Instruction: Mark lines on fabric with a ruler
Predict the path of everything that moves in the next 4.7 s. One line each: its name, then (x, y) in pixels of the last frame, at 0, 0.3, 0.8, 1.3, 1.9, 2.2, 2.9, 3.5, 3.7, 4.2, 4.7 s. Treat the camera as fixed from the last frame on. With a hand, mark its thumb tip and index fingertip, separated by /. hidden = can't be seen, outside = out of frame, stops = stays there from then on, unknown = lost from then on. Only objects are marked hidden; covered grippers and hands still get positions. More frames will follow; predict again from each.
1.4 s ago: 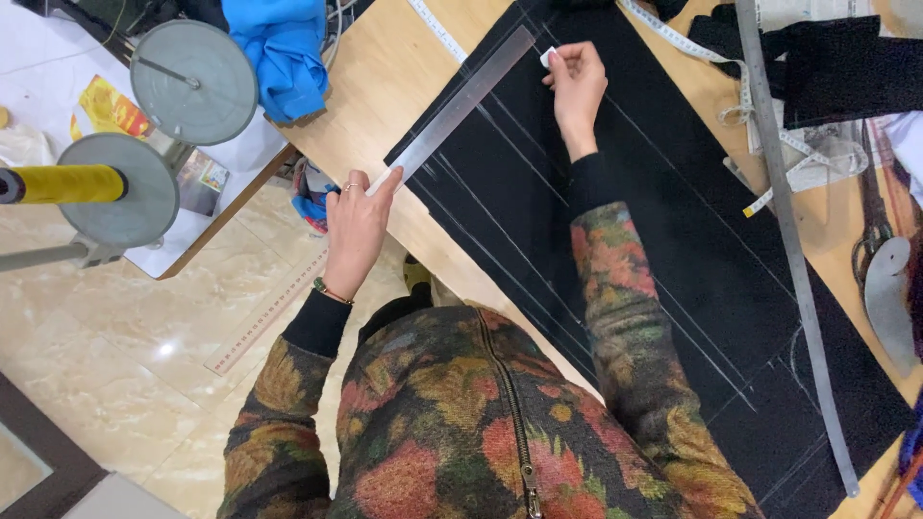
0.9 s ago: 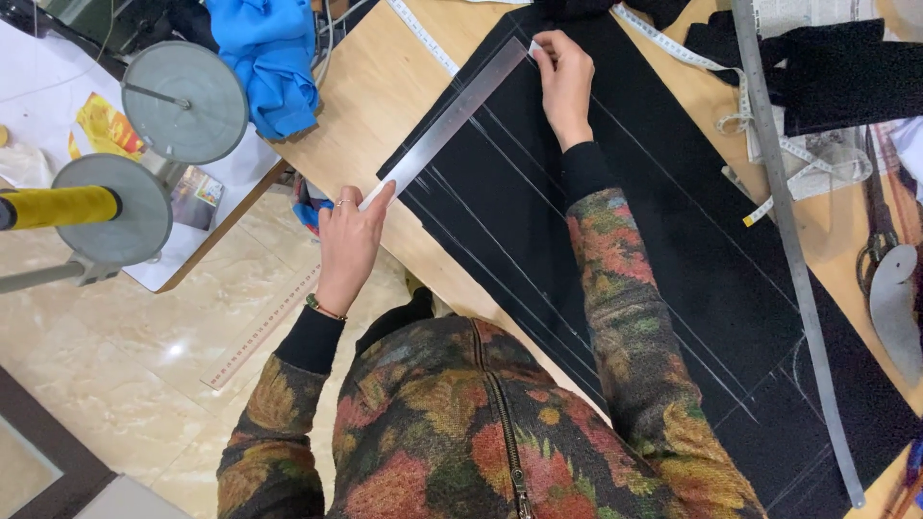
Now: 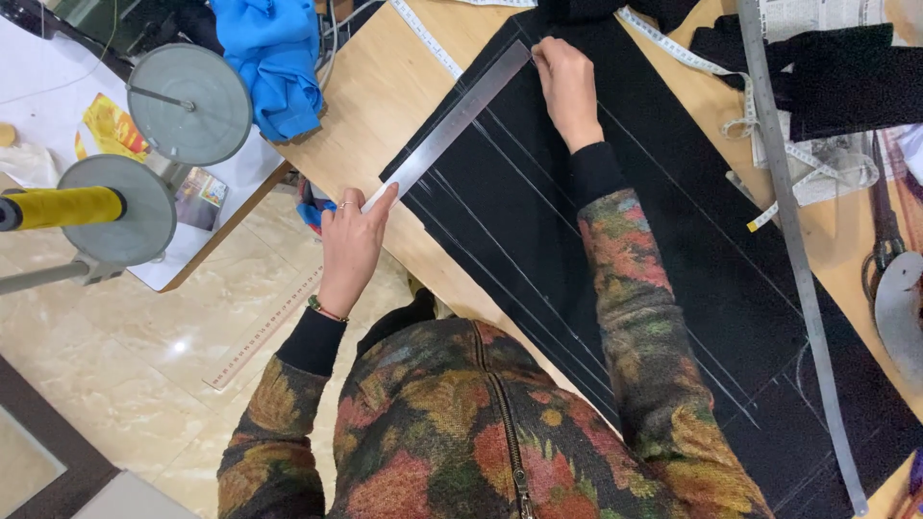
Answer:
clear plastic ruler: (366, 212) (370, 211) (485, 286) (549, 312) (561, 313) (565, 322) stops
long steel ruler: (795, 242) (795, 242) (795, 242) (861, 357) outside outside (730, 275) (741, 279) (739, 277) (724, 254) (727, 251)
white tailor's chalk: (535, 52) (582, 103) (788, 360) (801, 376) (869, 387) (862, 390) (790, 351) (786, 340) (812, 353) (828, 378) (836, 374)
left hand: (380, 203)/(391, 182) (382, 205)/(393, 181) (506, 300)/(528, 274) (589, 341)/(600, 324) (616, 318)/(626, 305) (613, 266)/(603, 266) (570, 140)/(547, 91) (566, 119)/(541, 71) (564, 119)/(538, 70) (567, 124)/(540, 77) (576, 118)/(544, 72)
right hand: (537, 52)/(539, 66) (582, 103)/(579, 84) (796, 354)/(789, 363) (804, 369)/(804, 372) (879, 385)/(871, 391) (870, 387)/(866, 392) (793, 348)/(790, 354) (791, 338)/(790, 340) (823, 352)/(818, 354) (844, 383)/(835, 383) (851, 377)/(842, 377)

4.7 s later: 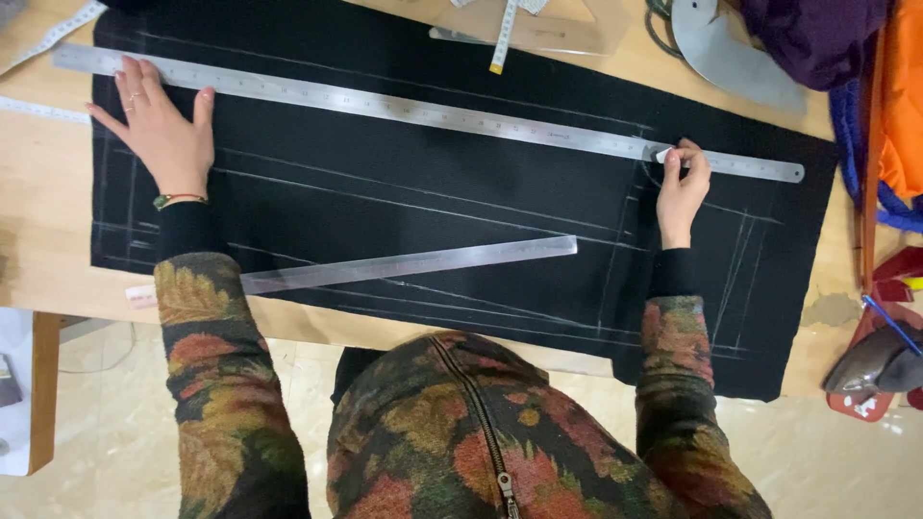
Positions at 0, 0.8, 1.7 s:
white tailor's chalk: (663, 156) (126, 53) (348, 83)
left hand: (210, 82)/(146, 59) (216, 114)/(157, 79) (295, 119)/(254, 94)
right hand: (674, 150)/(673, 154) (120, 45)/(132, 53) (345, 82)/(335, 73)

